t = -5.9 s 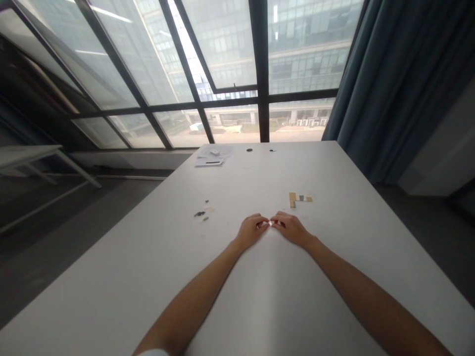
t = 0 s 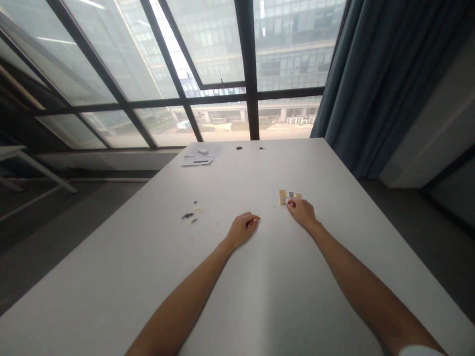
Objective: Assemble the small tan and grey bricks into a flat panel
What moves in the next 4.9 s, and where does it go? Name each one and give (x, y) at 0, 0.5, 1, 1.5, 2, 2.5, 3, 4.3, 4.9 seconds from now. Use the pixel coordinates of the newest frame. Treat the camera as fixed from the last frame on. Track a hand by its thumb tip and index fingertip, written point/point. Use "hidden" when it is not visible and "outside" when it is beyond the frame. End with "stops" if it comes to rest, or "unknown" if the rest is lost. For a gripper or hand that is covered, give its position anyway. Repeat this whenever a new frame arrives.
cream flat brick: hidden hidden hidden hidden hidden hidden (196, 216) (193, 222) (207, 221)
left hand: (256, 222)/(260, 221) (256, 222)/(261, 221) (257, 223)/(262, 223) (259, 225)/(262, 226) (259, 225)/(263, 226) (259, 225)/(262, 226) (258, 223)/(262, 222) (191, 223)/(188, 224) (208, 221)/(208, 219)
right hand: (289, 204)/(288, 205) (291, 197)/(290, 198) (267, 221)/(265, 221) stops

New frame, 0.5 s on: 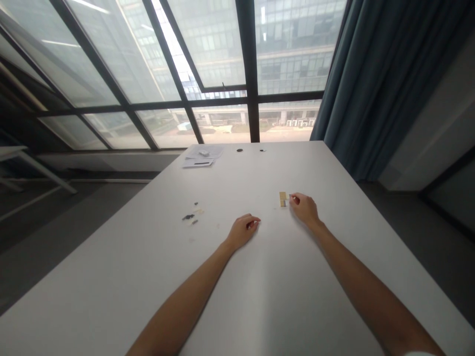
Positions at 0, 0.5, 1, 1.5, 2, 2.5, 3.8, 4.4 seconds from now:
cream flat brick: hidden hidden hidden hidden hidden (197, 218) (193, 224) (208, 222)
left hand: (256, 223)/(261, 222) (257, 224)/(262, 225) (259, 226)/(263, 228) (259, 226)/(263, 228) (259, 226)/(263, 227) (258, 225)/(263, 224) (191, 225)/(188, 226) (209, 222)/(208, 220)
right hand: (292, 199)/(290, 200) (268, 223)/(265, 222) stops

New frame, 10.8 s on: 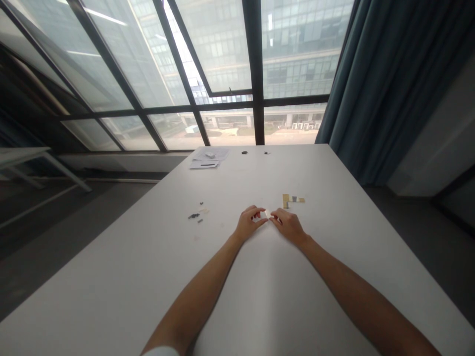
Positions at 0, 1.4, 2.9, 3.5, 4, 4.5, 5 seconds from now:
cream flat brick: (266, 215) (267, 216) (287, 216) stops
left hand: (268, 219)/(266, 212) (266, 222)/(267, 213) (261, 211)/(265, 211) (261, 211)/(266, 211) (262, 212)/(266, 213) stops
right hand: (272, 218)/(271, 219) (271, 220)/(268, 214) (289, 220)/(289, 217) stops

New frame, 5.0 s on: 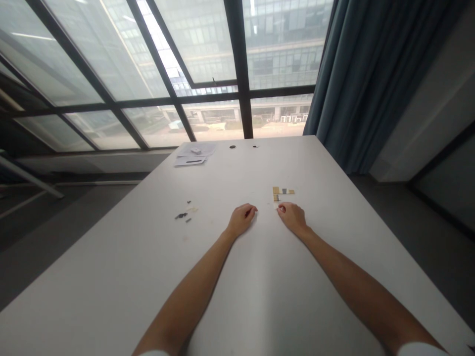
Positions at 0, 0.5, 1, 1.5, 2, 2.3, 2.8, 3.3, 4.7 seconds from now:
white flat brick: hidden hidden hidden hidden hidden hidden (193, 208) (193, 208) (251, 214)
left hand: (254, 209)/(257, 213) (254, 210)/(258, 214) (255, 210)/(258, 214) (254, 210)/(257, 214) (255, 212)/(258, 215) (256, 213)/(259, 216) (254, 210)/(257, 213) (199, 203)/(200, 201) (252, 216)/(253, 214)
right hand: (279, 209)/(279, 209) (279, 210)/(279, 209) (279, 209)/(279, 209) (279, 209)/(280, 210) (268, 224)/(267, 229) (268, 225)/(268, 230) (269, 225)/(268, 230) (270, 226)/(268, 230) (267, 221)/(264, 218)

